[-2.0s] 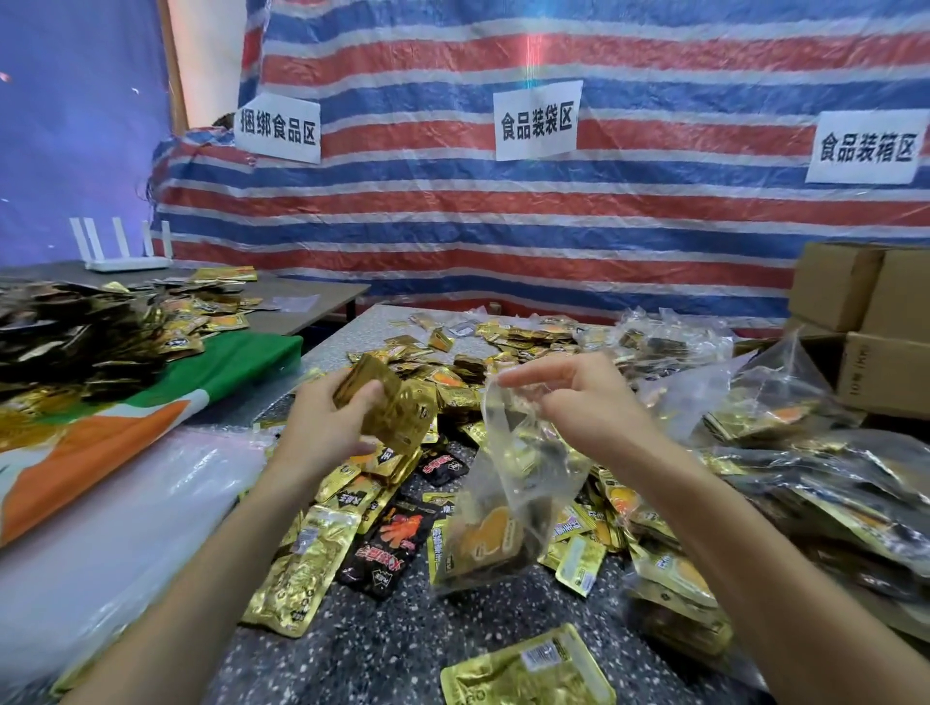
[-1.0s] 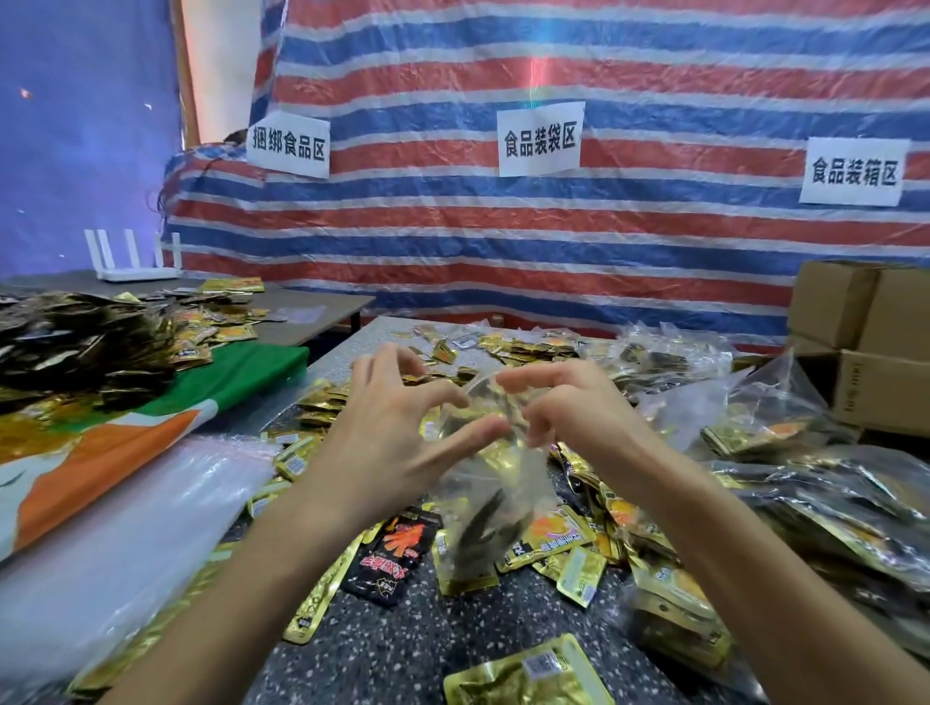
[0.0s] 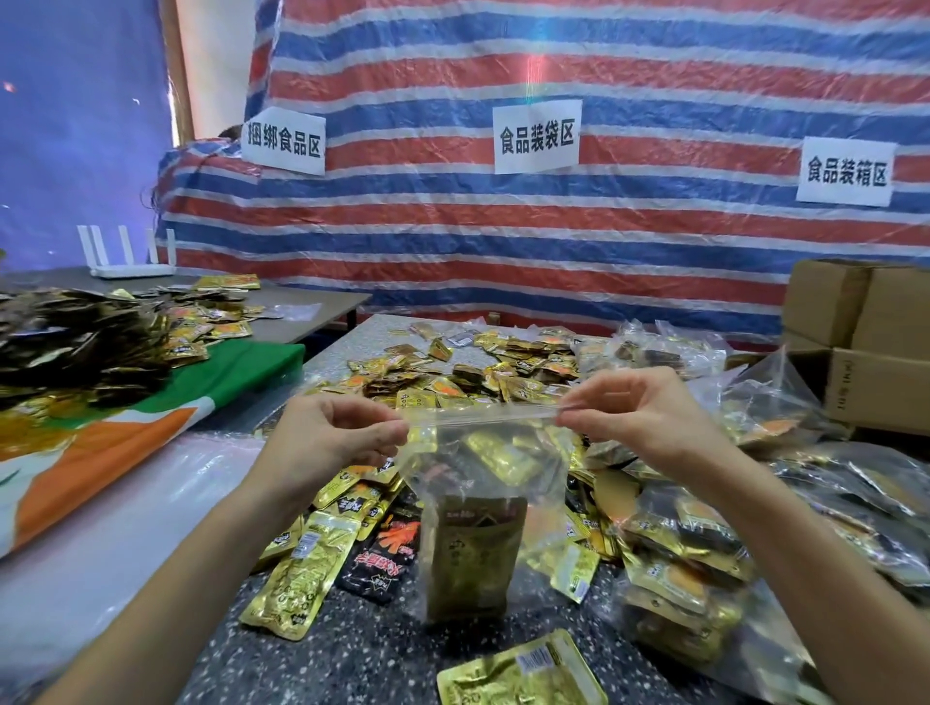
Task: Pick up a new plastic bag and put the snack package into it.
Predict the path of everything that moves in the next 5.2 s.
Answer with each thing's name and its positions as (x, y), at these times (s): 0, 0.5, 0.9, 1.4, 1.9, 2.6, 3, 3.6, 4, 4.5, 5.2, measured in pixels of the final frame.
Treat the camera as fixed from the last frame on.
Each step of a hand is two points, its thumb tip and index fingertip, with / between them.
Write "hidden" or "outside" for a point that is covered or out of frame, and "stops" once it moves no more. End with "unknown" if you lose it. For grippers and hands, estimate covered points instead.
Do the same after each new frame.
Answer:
clear zip plastic bag: (482, 509) (482, 510) (486, 521) (478, 521) (474, 525) (485, 526) (485, 521) (515, 490) (499, 484) (419, 493) (583, 460)
gold snack packet bundle: (474, 555) (473, 557) (479, 560) (470, 559) (467, 564) (471, 567) (468, 566) (502, 531) (486, 523) (399, 523) (593, 490)
left hand: (405, 432)/(403, 429) (411, 429)/(401, 433) (440, 434)/(430, 435) (428, 436)/(426, 436) (435, 432)/(428, 436) (432, 426)/(435, 438) (418, 417)/(423, 425) (416, 410)/(421, 413) (404, 411)/(413, 415) (360, 411)/(368, 416) (468, 357)/(482, 360)
right hand: (560, 425)/(559, 413) (566, 424)/(560, 411) (440, 443)/(436, 404) (429, 423)/(427, 430) (429, 428)/(428, 433) (461, 425)/(464, 435) (509, 430)/(511, 442) (561, 427)/(562, 435) (560, 432)/(581, 446) (577, 473)/(606, 481) (532, 529)/(562, 455)

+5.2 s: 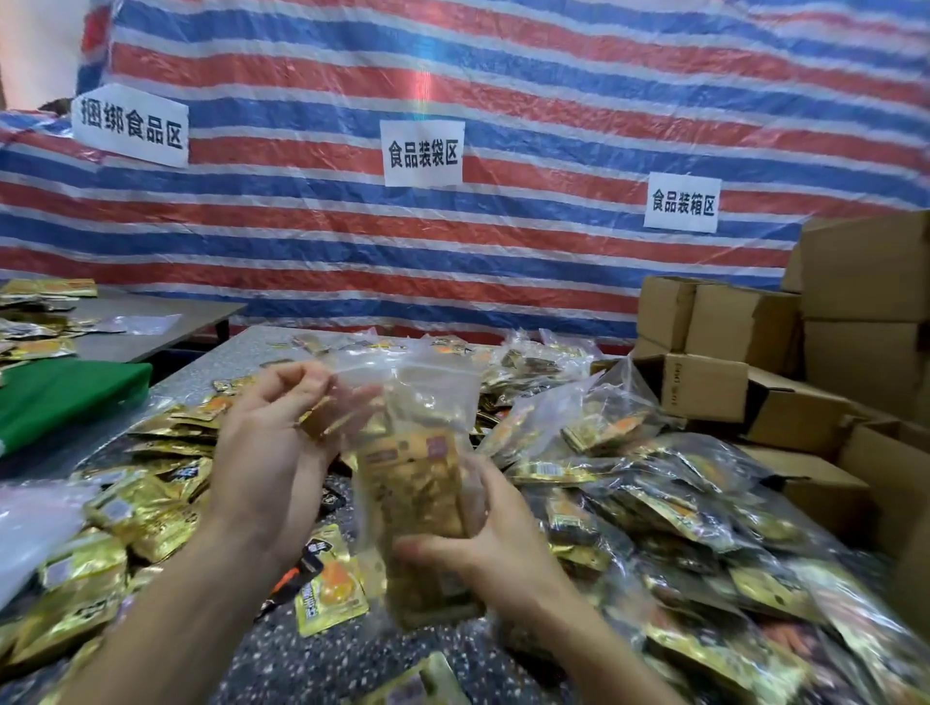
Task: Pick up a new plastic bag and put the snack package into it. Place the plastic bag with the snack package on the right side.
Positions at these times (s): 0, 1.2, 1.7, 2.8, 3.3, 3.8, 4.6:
clear zip plastic bag: (414, 487) (497, 563) stops
gold snack packet bundle: (418, 520) (404, 623) stops
clear zip plastic bag: hidden outside outside (321, 637) (294, 638) (321, 618) (338, 538)
gold snack packet bundle: hidden (124, 522) (124, 522) (124, 522) (124, 522) (124, 522) (177, 521)
left hand: (320, 376)/(334, 379) outside outside (286, 658)/(305, 611) (214, 597)/(244, 596) (320, 560)/(313, 523) (138, 550)/(215, 484)
right hand: (395, 556)/(429, 472) (294, 535)/(310, 481) (316, 581)/(308, 566) (301, 588)/(335, 626) (374, 593)/(398, 631) (370, 533)/(373, 534) (388, 528)/(390, 534)

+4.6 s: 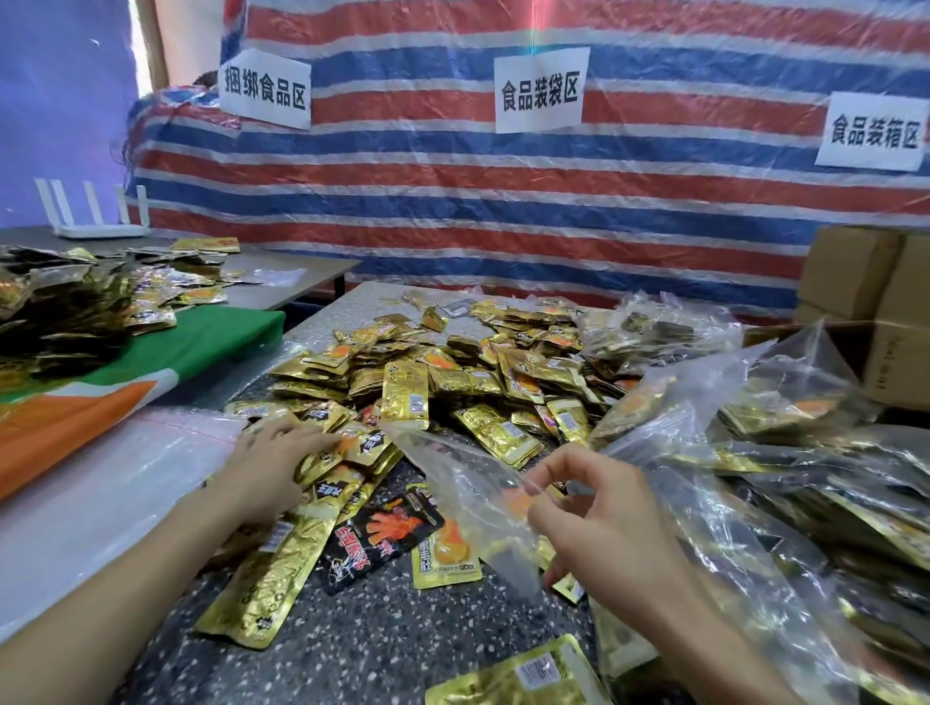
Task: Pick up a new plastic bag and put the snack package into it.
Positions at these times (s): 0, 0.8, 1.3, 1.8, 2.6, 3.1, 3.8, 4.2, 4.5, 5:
clear zip plastic bag: (472, 501) (501, 514) (513, 552) (436, 523) (484, 562) (474, 543) (511, 533) (541, 526) (538, 525) (516, 497)
gold snack packet bundle: (310, 458) (312, 357) (468, 471) (421, 562) (464, 634) (470, 626) (504, 613) (537, 588) (544, 575) (536, 551)
gold and orange snack packet bundle: (197, 522) (197, 522) (197, 522) (227, 505) (254, 490) (298, 491) (451, 493) (474, 503) (500, 479) (488, 447)
left hand: (279, 480)/(341, 428) (309, 361)/(291, 297) (494, 504)/(481, 447) (488, 483)/(457, 462) (290, 504)/(226, 472) unknown
right hand: (526, 499)/(531, 506) (541, 514)/(489, 426) (531, 586)/(473, 455) (510, 512)/(519, 504) (538, 461)/(511, 426) (530, 456)/(501, 404) (579, 473)/(508, 407) (574, 485)/(518, 420) (567, 475)/(503, 411) (554, 465)/(526, 392)

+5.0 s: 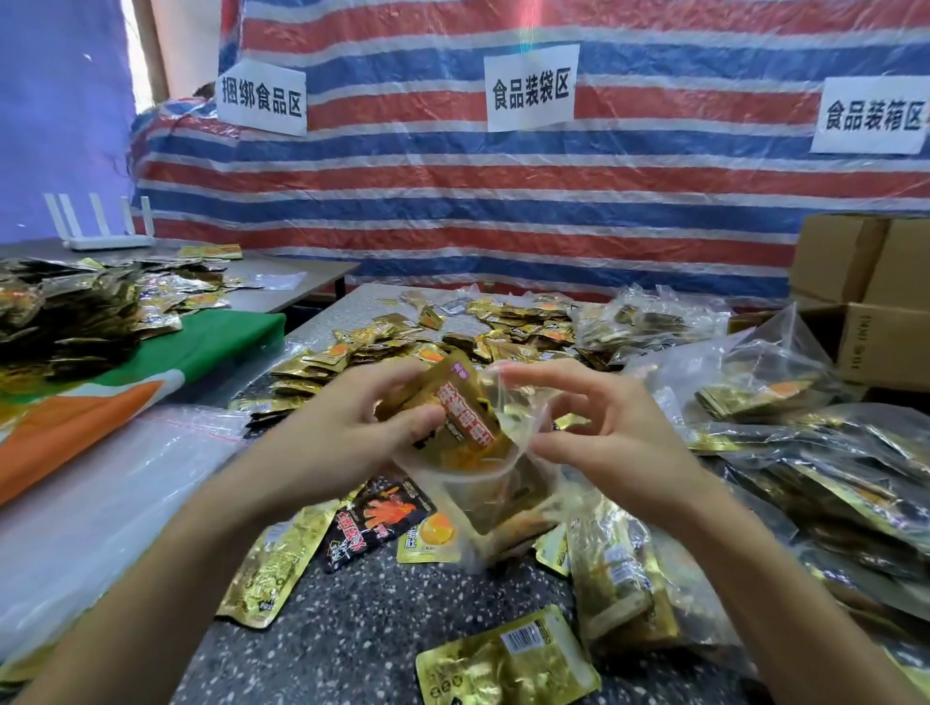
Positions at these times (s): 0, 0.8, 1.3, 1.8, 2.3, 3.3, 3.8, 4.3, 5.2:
clear zip plastic bag: (491, 472) (480, 440) (471, 443) (479, 436) (481, 430) (473, 443) (472, 448) (471, 446) (467, 441)
gold snack packet bundle: (509, 520) (481, 511) (471, 500) (471, 486) (475, 481) (468, 486) stops
gold and orange snack packet bundle: (450, 417) (489, 453) (482, 437) (480, 429) (487, 425) (482, 434) stops
left hand: (445, 410)/(459, 399) (421, 360)/(439, 327) (415, 351)/(423, 335) (407, 351)/(410, 348) (448, 345)/(441, 347) (454, 357)/(452, 358) (457, 367)/(453, 364) (446, 364)/(449, 362) (450, 359)/(450, 363)
right hand: (528, 443)/(498, 375) (575, 396)/(552, 368) (552, 377)/(538, 351) (560, 382)/(564, 375) (535, 362)/(532, 302) (454, 349)/(459, 356) (455, 355)/(457, 361) (445, 356)/(455, 366) (461, 360)/(462, 367)

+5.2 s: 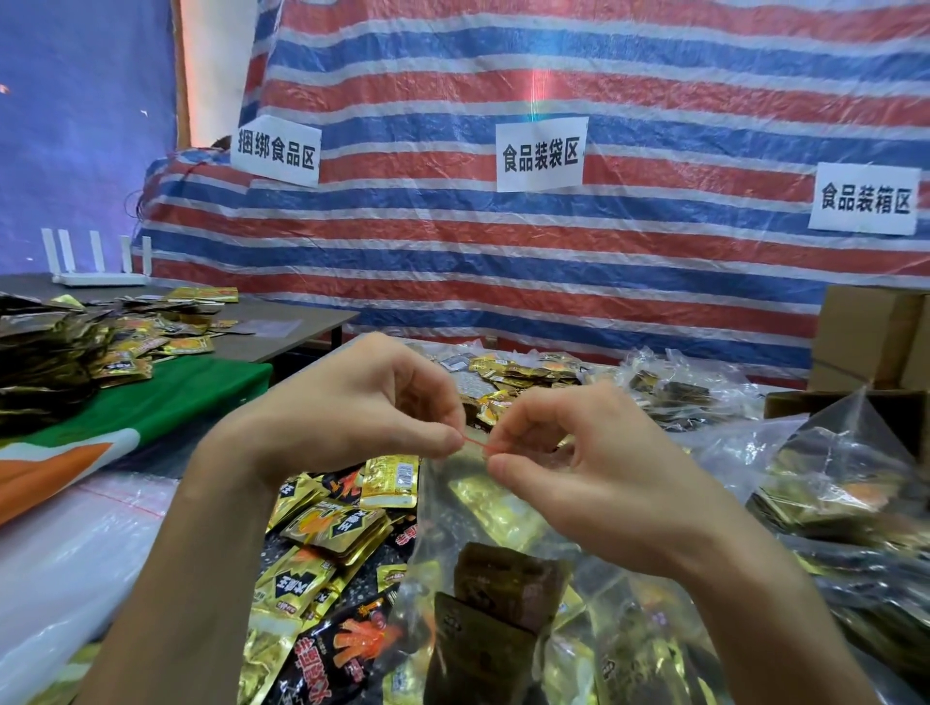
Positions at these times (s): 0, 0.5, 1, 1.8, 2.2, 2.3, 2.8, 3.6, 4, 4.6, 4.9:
left hand: (464, 449)/(465, 457) (482, 456)/(476, 461) (478, 457)/(471, 459) (496, 469)/(497, 471) (499, 480)/(500, 478) (509, 478)/(510, 481) (509, 477)/(503, 479) (501, 468)/(501, 476) (530, 466)/(530, 474) (553, 474)/(550, 465) (544, 462)/(546, 474)
right hand: (482, 456)/(481, 463) (494, 450)/(499, 456) (498, 463)/(498, 463) (501, 463)/(508, 471) (506, 462)/(520, 471) (502, 464)/(516, 472) (517, 464)/(523, 470) (542, 469)/(553, 478) (542, 465)/(553, 471) (562, 455)/(569, 470) (552, 459)/(554, 469)

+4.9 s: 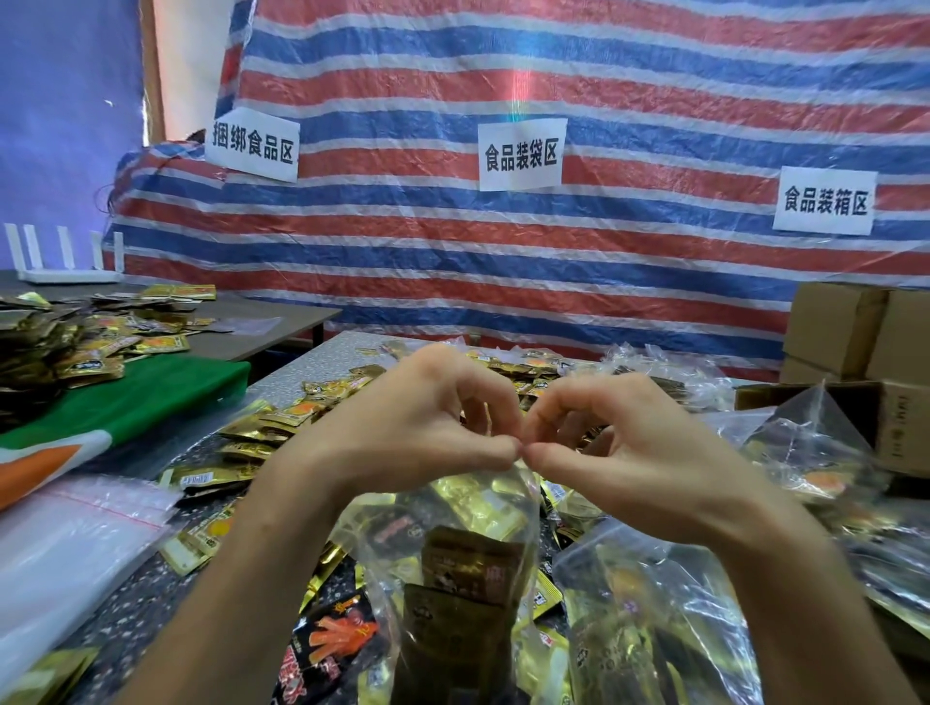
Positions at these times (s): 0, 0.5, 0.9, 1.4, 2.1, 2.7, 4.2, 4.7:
clear zip plastic bag: (443, 574) (448, 574) (453, 576) (467, 576) (475, 573) (475, 575) (467, 527) (781, 373)
gold snack packet bundle: (455, 645) (456, 646) (457, 650) (459, 647) (463, 641) (464, 641) (434, 596) (747, 439)
gold and orange snack packet bundle: (474, 570) (477, 569) (477, 573) (486, 571) (493, 563) (499, 568) (508, 571) (830, 414)
left hand: (515, 455)/(516, 466) (512, 460)/(517, 468) (519, 463)/(511, 470) (505, 458)/(509, 465) (491, 455)/(488, 462) (511, 458)/(512, 460) (458, 390)/(449, 397) (505, 407)/(502, 416)
right hand: (522, 451)/(523, 462) (518, 455)/(525, 466) (509, 459)/(518, 470) (513, 453)/(521, 467) (509, 452)/(521, 462) (492, 452)/(507, 454) (558, 516)/(544, 519) (885, 305)/(860, 323)

